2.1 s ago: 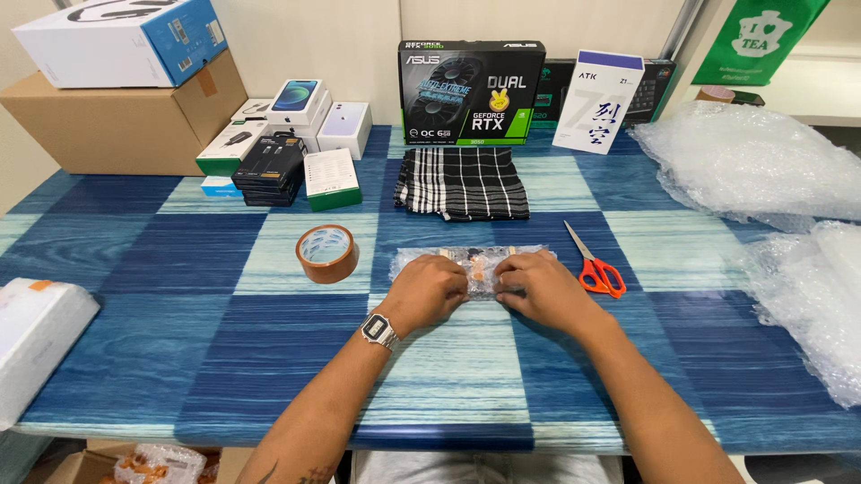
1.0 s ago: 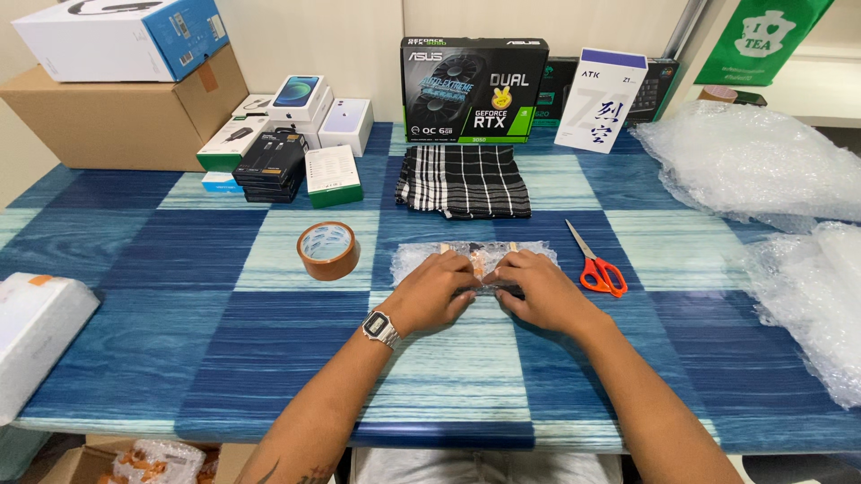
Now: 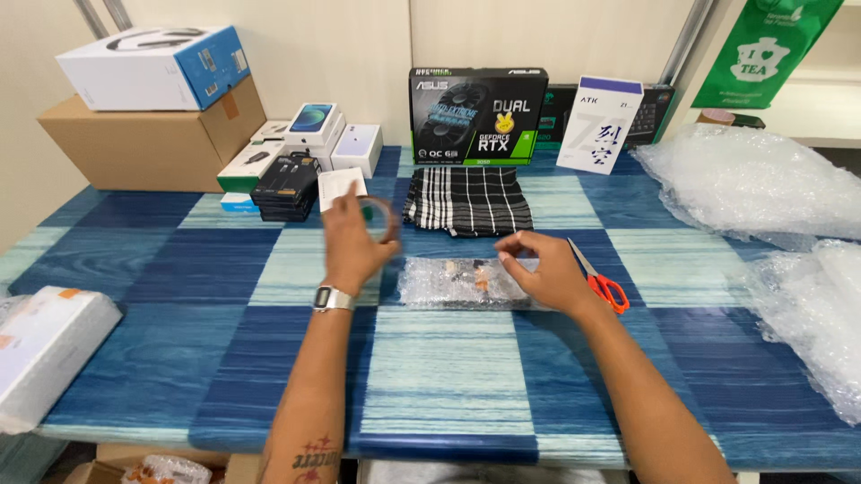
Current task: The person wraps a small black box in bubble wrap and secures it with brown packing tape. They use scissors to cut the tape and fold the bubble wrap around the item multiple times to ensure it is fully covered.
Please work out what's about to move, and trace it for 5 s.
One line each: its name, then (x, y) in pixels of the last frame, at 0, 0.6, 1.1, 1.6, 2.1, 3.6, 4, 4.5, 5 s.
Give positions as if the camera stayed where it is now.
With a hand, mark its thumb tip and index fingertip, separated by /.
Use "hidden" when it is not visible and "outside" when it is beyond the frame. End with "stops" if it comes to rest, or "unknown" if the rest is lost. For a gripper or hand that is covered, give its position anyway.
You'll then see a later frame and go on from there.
roll of brown packing tape: (373, 222) (481, 257) (485, 259) (491, 268) (487, 276) (479, 282) (485, 292) (478, 283) (464, 265)
left hand: (388, 248)/(350, 188) (487, 292)/(486, 221) (489, 292)/(494, 229) (501, 291)/(503, 230) (494, 309)/(495, 244) (490, 320)/(494, 253) (500, 321)/(500, 235) (494, 308)/(502, 246) (479, 280)/(474, 220)
right hand: (500, 256)/(495, 250) (494, 260)/(495, 235) (500, 247)/(504, 249) (505, 240)/(511, 245) (504, 245)/(508, 252) (510, 250)/(512, 252) (517, 253)/(520, 218) (548, 243)/(552, 204) (591, 302)/(609, 287)

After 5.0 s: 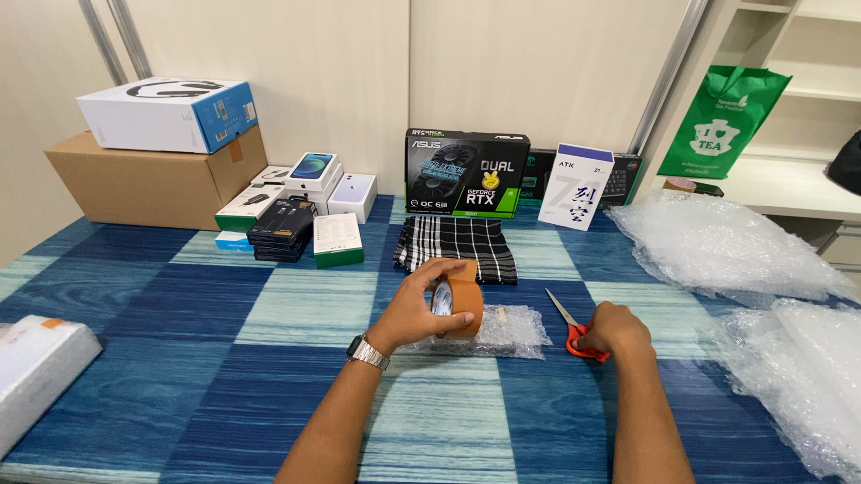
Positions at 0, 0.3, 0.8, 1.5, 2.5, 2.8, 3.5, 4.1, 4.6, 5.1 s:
bubble-wrapped black box: (487, 331) (487, 331) (487, 331) (487, 331) (487, 331) (487, 331) (487, 331) (477, 327) (467, 339) (470, 347)
roll of brown packing tape: (457, 307) (453, 318) (446, 329) (451, 337) (439, 325) (405, 318) (344, 306) stops
orange-handled scissors: (576, 332) (561, 314) (536, 328) (525, 340) (536, 315) (568, 312) (581, 321) stops
piece of brown tape: hidden hidden hidden hidden (462, 275) (469, 276) (482, 279) (504, 290) (500, 295) (500, 315)
left hand: (470, 322)/(467, 265) (464, 331)/(467, 273) (454, 341)/(466, 283) (458, 351)/(475, 291) (448, 341)/(463, 273) (392, 306)/(383, 253) (464, 299)/(474, 277) (455, 353)/(468, 314) (485, 335)/(459, 334) (467, 350)/(467, 335)
right hand: (575, 351)/(592, 337) (570, 319)/(580, 305) (535, 349)/(522, 326) (531, 368)/(512, 339) (545, 341)/(528, 319) (572, 331)/(576, 315) (507, 294)/(509, 269) (510, 295)/(512, 273) (510, 298)/(509, 283) (507, 317)/(504, 312)

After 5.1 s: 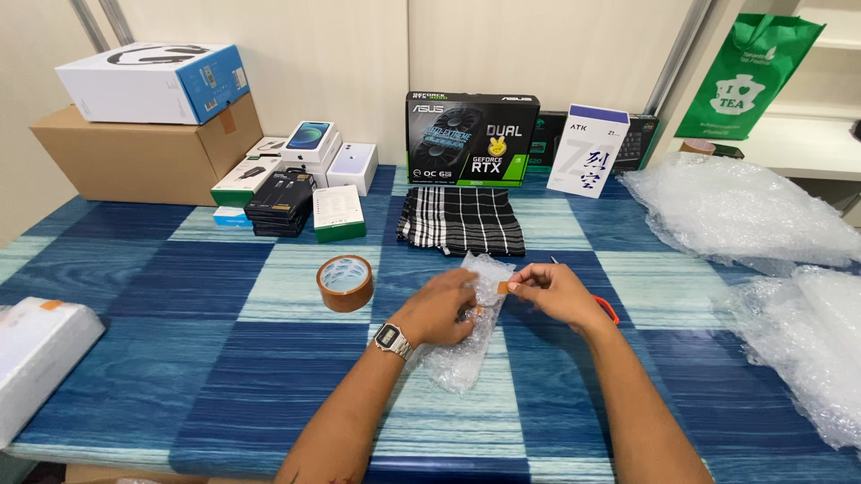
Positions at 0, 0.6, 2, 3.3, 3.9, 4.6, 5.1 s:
bubble-wrapped black box: (474, 328) (477, 341) (480, 345) (483, 348) (475, 341) (470, 328) (469, 315)
piece of brown tape: (506, 288) (501, 294) (493, 322) (499, 325) (498, 323) (488, 301) (480, 296)
left hand: (471, 324)/(471, 309) (488, 336)/(485, 317) (492, 338)/(490, 316) (499, 333)/(494, 330) (524, 350)/(493, 324) (499, 320)/(483, 301) (479, 319)/(479, 294)
right hand: (513, 290)/(510, 285) (506, 290)/(504, 290) (499, 328)/(506, 325) (509, 330)/(507, 327) (506, 320)/(499, 327) (497, 308)/(499, 311) (488, 303)/(488, 300)

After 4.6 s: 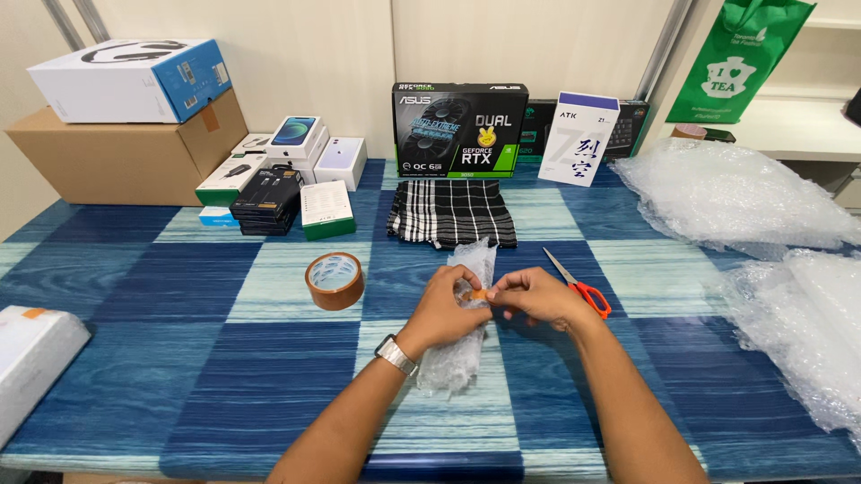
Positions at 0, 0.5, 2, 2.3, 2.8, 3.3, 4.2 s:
bubble-wrapped black box: (460, 323) (459, 310) (477, 251) (479, 250) (469, 276) (461, 328) (470, 345)
roll of brown packing tape: (335, 280) (335, 280) (335, 280) (335, 280) (335, 280) (340, 271) (472, 274)
piece of brown tape: (479, 294) (471, 290) (451, 239) (449, 247) (440, 284) (431, 319) (436, 321)
left hand: (491, 313)/(475, 294) (471, 312)/(471, 288) (449, 257)/(442, 225) (460, 255)/(451, 235) (451, 263)/(447, 263) (373, 281)/(312, 242) (468, 309)/(452, 223)
right hand: (489, 301)/(491, 304) (480, 296)/(480, 293) (486, 257)/(486, 254) (484, 258)/(485, 249) (484, 266)/(485, 267) (471, 315)/(484, 320) (499, 256)/(494, 236)

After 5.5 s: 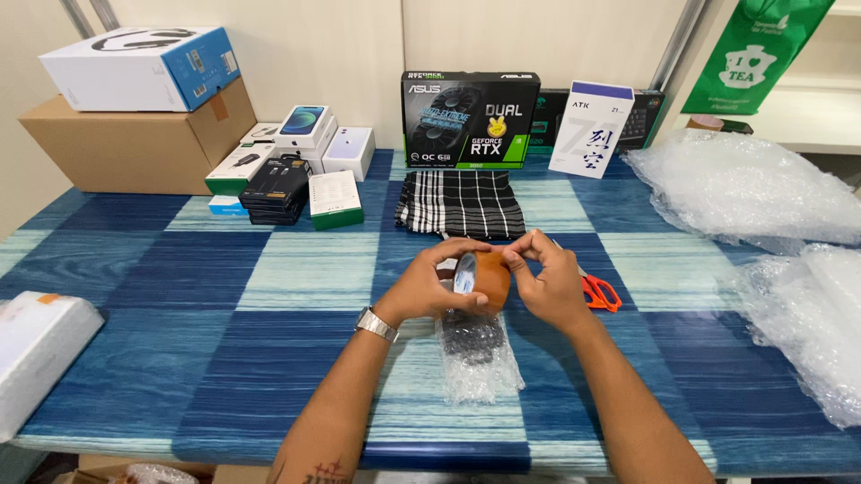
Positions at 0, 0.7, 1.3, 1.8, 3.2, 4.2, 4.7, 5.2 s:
roll of brown packing tape: (482, 281) (490, 281) (484, 291) (483, 301) (447, 300) (445, 305) (445, 304) (435, 297)
orange-handled scissors: (595, 288) (595, 288) (595, 288) (595, 288) (540, 284) (522, 305) (523, 304) (531, 290)
left hand: (490, 309)/(491, 248) (497, 312)/(498, 245) (492, 324)/(490, 260) (497, 326)/(501, 245) (455, 316)/(467, 251) (453, 320)/(468, 256) (452, 316)/(466, 256) (446, 312)/(457, 241)
right hand: (506, 251)/(506, 258) (514, 247)/(517, 254) (507, 252)/(507, 256) (507, 257)/(501, 251) (538, 305)/(534, 278) (522, 337)/(510, 308) (523, 335)/(513, 307) (528, 323)/(521, 298)

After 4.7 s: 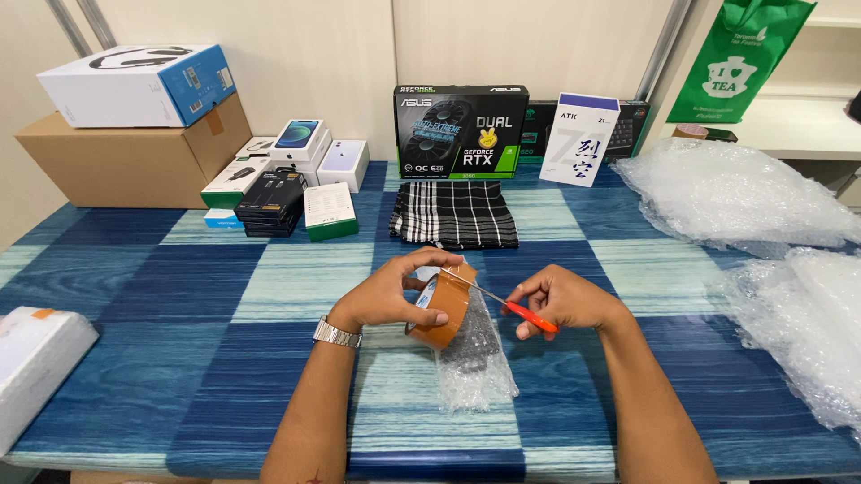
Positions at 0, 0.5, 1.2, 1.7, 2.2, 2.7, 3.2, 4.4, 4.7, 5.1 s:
bubble-wrapped black box: (471, 340) (471, 340) (471, 340) (471, 340) (471, 340) (455, 296) (474, 266) (460, 275) (457, 267) (454, 262)
roll of brown packing tape: (439, 311) (429, 304) (339, 282) (353, 289) stops
orange-handled scissors: (515, 309) (523, 295) (560, 298) (579, 309) stops
piece of brown tape: hidden hidden (433, 320) (433, 320) (433, 320) (442, 305) (452, 288) (451, 310) (450, 299) hidden
piece of brown tape: hidden (454, 253) (398, 241) (480, 258) (488, 252) (507, 228) (533, 201) (506, 216) (513, 220) (512, 222)
left hand: (447, 323)/(460, 264) (441, 319)/(450, 250) (404, 288)/(398, 240) (470, 286)/(479, 254) (443, 272)/(436, 240) (457, 270)/(437, 259) (461, 260)/(439, 221) (465, 261)/(457, 243) (460, 251)/(436, 234) (457, 252)/(444, 232)
right hand: (518, 341)/(507, 314) (522, 329)/(515, 304) (563, 311)/(569, 298) (492, 263)/(496, 237) (494, 266)/(496, 237) (491, 271)/(504, 233) (510, 250)/(549, 213) (508, 257)/(511, 240) (508, 254)/(530, 229) (505, 254)/(530, 238)

